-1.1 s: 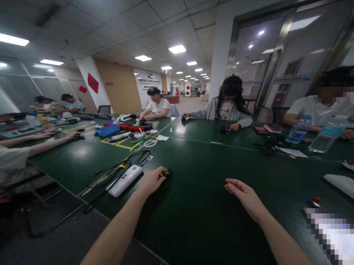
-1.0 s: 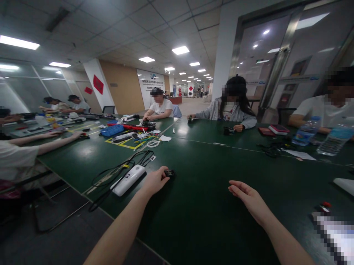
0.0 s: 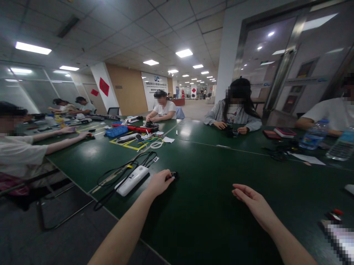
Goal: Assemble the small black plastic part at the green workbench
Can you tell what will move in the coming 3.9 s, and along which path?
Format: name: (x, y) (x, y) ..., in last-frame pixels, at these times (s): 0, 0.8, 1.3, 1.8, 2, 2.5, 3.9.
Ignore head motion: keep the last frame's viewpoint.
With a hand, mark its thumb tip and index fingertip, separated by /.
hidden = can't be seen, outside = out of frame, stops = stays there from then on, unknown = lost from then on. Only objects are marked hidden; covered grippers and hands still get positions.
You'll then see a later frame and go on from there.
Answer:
small black plastic part: (174, 175) (175, 176) (175, 175) (173, 175) (171, 175) (168, 174) (224, 191)
left hand: (173, 179)/(171, 179) (173, 178)/(172, 177) (173, 175)/(172, 177) (170, 174)/(169, 173) (166, 174)/(167, 169) (164, 177)/(164, 168) (222, 197)/(225, 186)
right hand: (238, 190)/(234, 186) (237, 190)/(233, 186) (237, 190)/(233, 186) (237, 190)/(233, 186) (237, 190)/(233, 186) (237, 190)/(233, 186) (245, 190)/(241, 184)

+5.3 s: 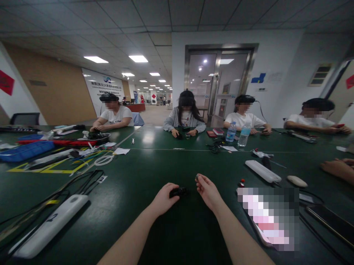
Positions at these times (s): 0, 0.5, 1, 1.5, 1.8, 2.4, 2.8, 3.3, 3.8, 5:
tiny metal piece: (196, 178) (198, 176) (197, 177) (196, 178) (189, 181) (182, 188) (182, 187) (182, 190) (183, 190) (179, 189)
left hand: (178, 197)/(180, 188) (178, 196)/(178, 196) (178, 195)/(177, 196) (178, 195)/(181, 187) (178, 196)/(180, 186) (181, 194)/(183, 188) (181, 192)/(183, 190) (182, 194)/(183, 191) (180, 194)/(182, 191) (177, 192)/(179, 190)
right hand: (199, 177)/(197, 175) (201, 176)/(199, 174) (200, 177)/(198, 175) (198, 177)/(197, 175) (191, 182)/(190, 178) (183, 192)/(182, 187) (184, 192)/(183, 186) (193, 178)/(190, 176) (298, 208)/(289, 220) (193, 175)/(189, 177)

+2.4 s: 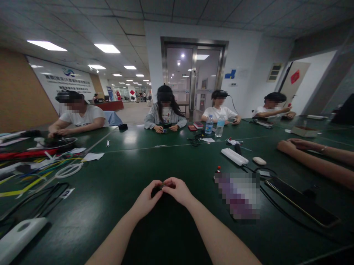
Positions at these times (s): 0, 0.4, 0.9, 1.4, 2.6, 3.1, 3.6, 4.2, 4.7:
small black plastic part: (159, 188) (159, 188) (159, 188) (160, 189) (156, 188) (148, 188) (108, 201) (92, 207) (93, 208)
tiny metal piece: (163, 185) (163, 184) (163, 187) (164, 187) (160, 186) (150, 187) hidden hidden hidden
left hand: (162, 191)/(164, 185) (162, 190)/(165, 187) (163, 191)/(164, 188) (161, 191)/(163, 188) (158, 191)/(160, 188) (148, 191)/(150, 188) (97, 208)/(100, 206) (82, 201)/(81, 205) (88, 209)/(86, 212)
right hand: (164, 189)/(163, 184) (164, 189)/(163, 183) (171, 174)/(169, 173) (257, 183)/(252, 194) (173, 170)/(169, 173) (172, 178)/(168, 177) stops

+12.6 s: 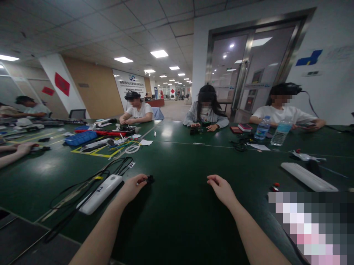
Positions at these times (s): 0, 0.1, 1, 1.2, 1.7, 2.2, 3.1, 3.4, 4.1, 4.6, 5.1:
small black plastic part: (149, 180) (150, 180) (149, 178) (149, 177) (148, 177) (148, 177) (148, 176) (142, 176) (136, 176) (140, 174) (196, 183)
left hand: (147, 183)/(148, 179) (146, 182)/(149, 180) (145, 184)/(149, 179) (144, 182)/(149, 177) (143, 180)/(147, 176) (143, 179)/(147, 176) (144, 180)/(147, 177) (141, 177)/(140, 171) (138, 176)/(135, 173) (140, 176)/(136, 170) (195, 188)/(195, 173)
right hand: (211, 181)/(208, 178) (211, 181)/(208, 178) (211, 181)/(208, 178) (211, 181)/(208, 178) (211, 181)/(207, 178) (211, 181)/(208, 178) (211, 182)/(208, 179) (211, 181)/(207, 178) (212, 182)/(208, 179) (212, 181)/(208, 178) (217, 175)/(211, 174)

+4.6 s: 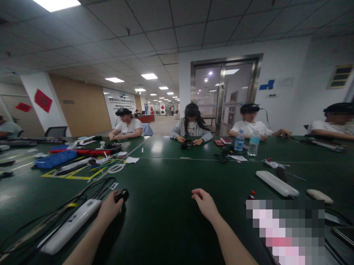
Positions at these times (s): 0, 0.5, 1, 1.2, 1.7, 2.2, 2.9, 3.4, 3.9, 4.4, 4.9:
small black plastic part: (122, 196) (181, 199) (186, 204) (185, 206) (185, 206) (183, 205) stops
tiny metal piece: hidden (185, 197) (188, 203) (188, 205) (187, 204) (196, 193) (196, 192) (195, 193) (189, 197) (187, 201) (187, 203)
left hand: (122, 198)/(119, 192) (180, 205)/(180, 189) (180, 212)/(186, 198) (181, 212)/(187, 199) (183, 212)/(186, 199) (181, 212)/(186, 200) (185, 209)/(187, 202) (184, 212)/(188, 200) (184, 213)/(187, 199) (187, 208)/(189, 203) (186, 206)/(189, 204)
right hand: (195, 195)/(192, 193) (199, 188)/(194, 188) (187, 209)/(184, 202) (188, 212)/(184, 203) (189, 214)/(186, 207) (197, 194)/(196, 190) (197, 192)/(196, 190) (196, 192)/(194, 191) (190, 201)/(189, 195) (187, 205)/(187, 202) (191, 195)/(188, 197)

